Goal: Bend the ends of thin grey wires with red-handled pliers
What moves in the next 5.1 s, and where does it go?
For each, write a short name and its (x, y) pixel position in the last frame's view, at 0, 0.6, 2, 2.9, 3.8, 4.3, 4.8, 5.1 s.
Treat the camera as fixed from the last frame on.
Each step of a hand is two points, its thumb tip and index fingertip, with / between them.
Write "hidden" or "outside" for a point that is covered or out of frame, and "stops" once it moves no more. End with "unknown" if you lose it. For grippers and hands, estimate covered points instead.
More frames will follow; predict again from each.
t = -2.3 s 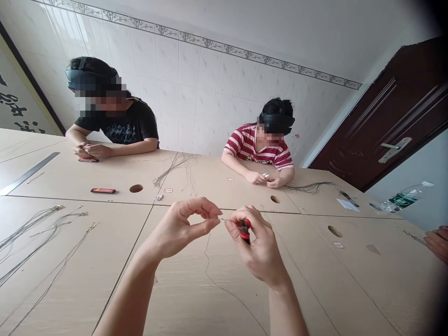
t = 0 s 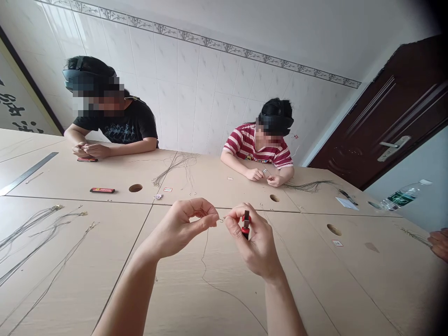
red-handled pliers: (246, 229) (244, 219) (244, 222) stops
thin grey wire: (204, 279) (211, 274) stops
left hand: (217, 215)/(216, 224) (224, 204)/(222, 214) (223, 202)/(221, 213) (227, 211)/(228, 214) (226, 211)/(224, 213) (225, 213)/(222, 218) (224, 213)/(222, 221) (224, 215)/(223, 213)
right hand: (229, 219)/(229, 225) (230, 208)/(227, 221) (226, 211)/(225, 215) (231, 211)/(232, 223) (230, 212)/(234, 225) stops

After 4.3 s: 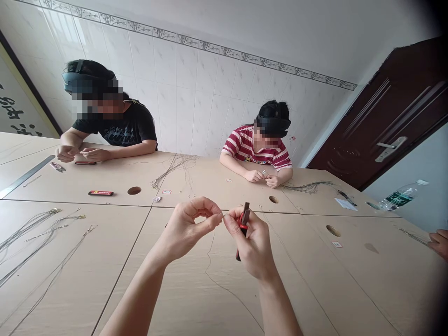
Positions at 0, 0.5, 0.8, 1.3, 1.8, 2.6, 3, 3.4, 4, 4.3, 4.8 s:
red-handled pliers: (243, 227) (242, 227) (244, 226) (244, 226) (243, 226) (253, 224) (258, 219) (253, 219) (251, 218) (244, 220) (234, 229)
thin grey wire: (208, 275) (207, 275) (208, 275) (209, 275) (207, 277) (214, 274) (226, 241) (202, 281) (218, 236) (208, 221) (179, 218)
left hand: (223, 215)/(220, 221) (222, 215)/(220, 223) (222, 217)/(221, 216) (223, 218)/(222, 219) (219, 215)/(218, 223) (228, 214)/(236, 225) (229, 251)/(231, 277) (240, 244)/(241, 287) (223, 243)/(214, 279) (153, 222)/(158, 280) (78, 174)/(101, 161)
right hand: (226, 216)/(230, 229) (226, 217)/(231, 229) (228, 216)/(232, 229) (227, 217)/(232, 229) (227, 217)/(228, 229) (237, 213)/(239, 225) (245, 205)/(245, 217) (250, 201)/(247, 207) (247, 203)/(247, 208) (236, 205)/(236, 215) (221, 218)/(219, 231)

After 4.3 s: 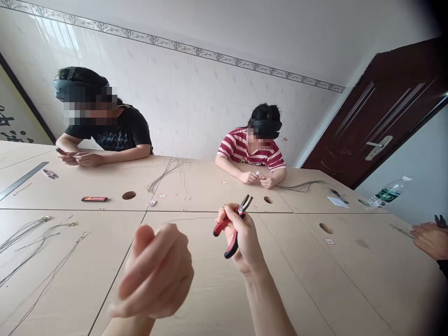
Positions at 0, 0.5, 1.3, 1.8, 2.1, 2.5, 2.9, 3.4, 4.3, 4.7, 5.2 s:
red-handled pliers: (235, 220) (225, 230) (247, 224) (248, 222) (247, 223) (234, 230) (226, 233) (229, 231) stops
thin grey wire: (199, 222) (170, 220) (221, 227) (221, 231) (184, 276) (199, 280) (190, 246) (208, 212) (213, 214) stops
left hand: (145, 225)/(150, 281) (70, 181)/(92, 168) (216, 210)/(220, 236) (220, 226)/(219, 253) (226, 240)/(217, 268) (184, 200)/(180, 211) (161, 191)/(178, 176) (203, 200)/(219, 206) (208, 201)/(220, 209) (214, 207)/(223, 219) (208, 216)/(211, 224)
right hand: (227, 207)/(228, 216) (212, 219)/(210, 232) (238, 210)/(235, 223) (240, 207)/(238, 218) (241, 206)/(241, 217) (225, 214)/(225, 223) (217, 218)/(212, 224) (216, 219)/(214, 226) (220, 218)/(216, 223) (224, 216)/(221, 223) (222, 215)/(218, 223)

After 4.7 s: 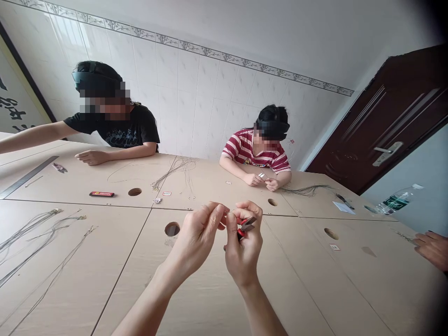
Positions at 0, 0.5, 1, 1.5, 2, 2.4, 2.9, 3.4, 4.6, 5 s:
red-handled pliers: (241, 231) (239, 230) (237, 230) (236, 229) (235, 230) (237, 220) (234, 231) (228, 227) (225, 222) (228, 221)
thin grey wire: (224, 214) (222, 214) (220, 213) (218, 213) (218, 212) (209, 210) (210, 205) (216, 211) stops
left hand: (224, 207)/(231, 219) (217, 216)/(219, 224) (214, 215)/(215, 223) (213, 213)/(213, 224) (210, 215)/(210, 225) (202, 209)/(203, 217) (203, 209)/(203, 215) (210, 213)/(210, 218) (210, 213)/(210, 219) (213, 212)/(214, 218)
right hand: (233, 216)/(230, 223) (231, 215)/(226, 223) (228, 216)/(224, 223) (226, 216)/(223, 222) (224, 217)/(221, 221) (240, 205)/(232, 206) (227, 249)/(221, 225) (226, 245)/(218, 229) (225, 232)/(221, 230) (226, 228)/(220, 226)

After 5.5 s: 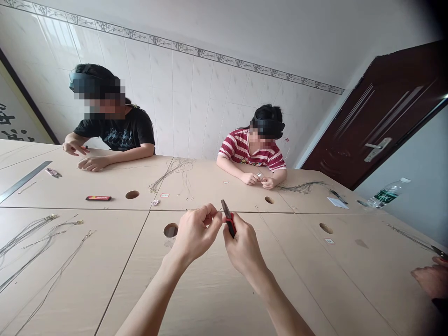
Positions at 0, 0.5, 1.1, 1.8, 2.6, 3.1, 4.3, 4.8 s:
red-handled pliers: (230, 220) (229, 224) (220, 227) (215, 232) (232, 226) (227, 229) (230, 235) (234, 236)
thin grey wire: (221, 212) (220, 216) (211, 219) (205, 223) (199, 223) (199, 226) (195, 228) (199, 232)
left hand: (218, 215)/(212, 227) (218, 217)/(201, 232) (207, 223)/(193, 237) (201, 226)/(186, 241) (201, 224)/(201, 231) (202, 228)/(204, 235) (201, 229)/(202, 235) (204, 234)/(204, 242)
right hand: (227, 227)/(221, 226) (227, 230)/(221, 230) (221, 233)/(213, 231) (213, 237)/(207, 236) (219, 224)/(217, 229) (212, 227)/(215, 237) (214, 231)/(219, 240) (217, 230)/(221, 240)

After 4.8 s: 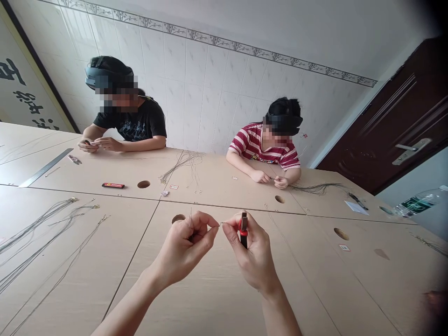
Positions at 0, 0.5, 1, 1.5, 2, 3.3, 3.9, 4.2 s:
red-handled pliers: (244, 232) (241, 231) (242, 230) (237, 232) (239, 230) (238, 232) (237, 230) (233, 234)
left hand: (213, 227)/(212, 235) (211, 224)/(210, 233) (212, 228)/(211, 237) (212, 225)/(213, 233) (210, 223)/(211, 231) (211, 230)/(213, 226) (209, 228)/(211, 233) (208, 227)/(207, 238)

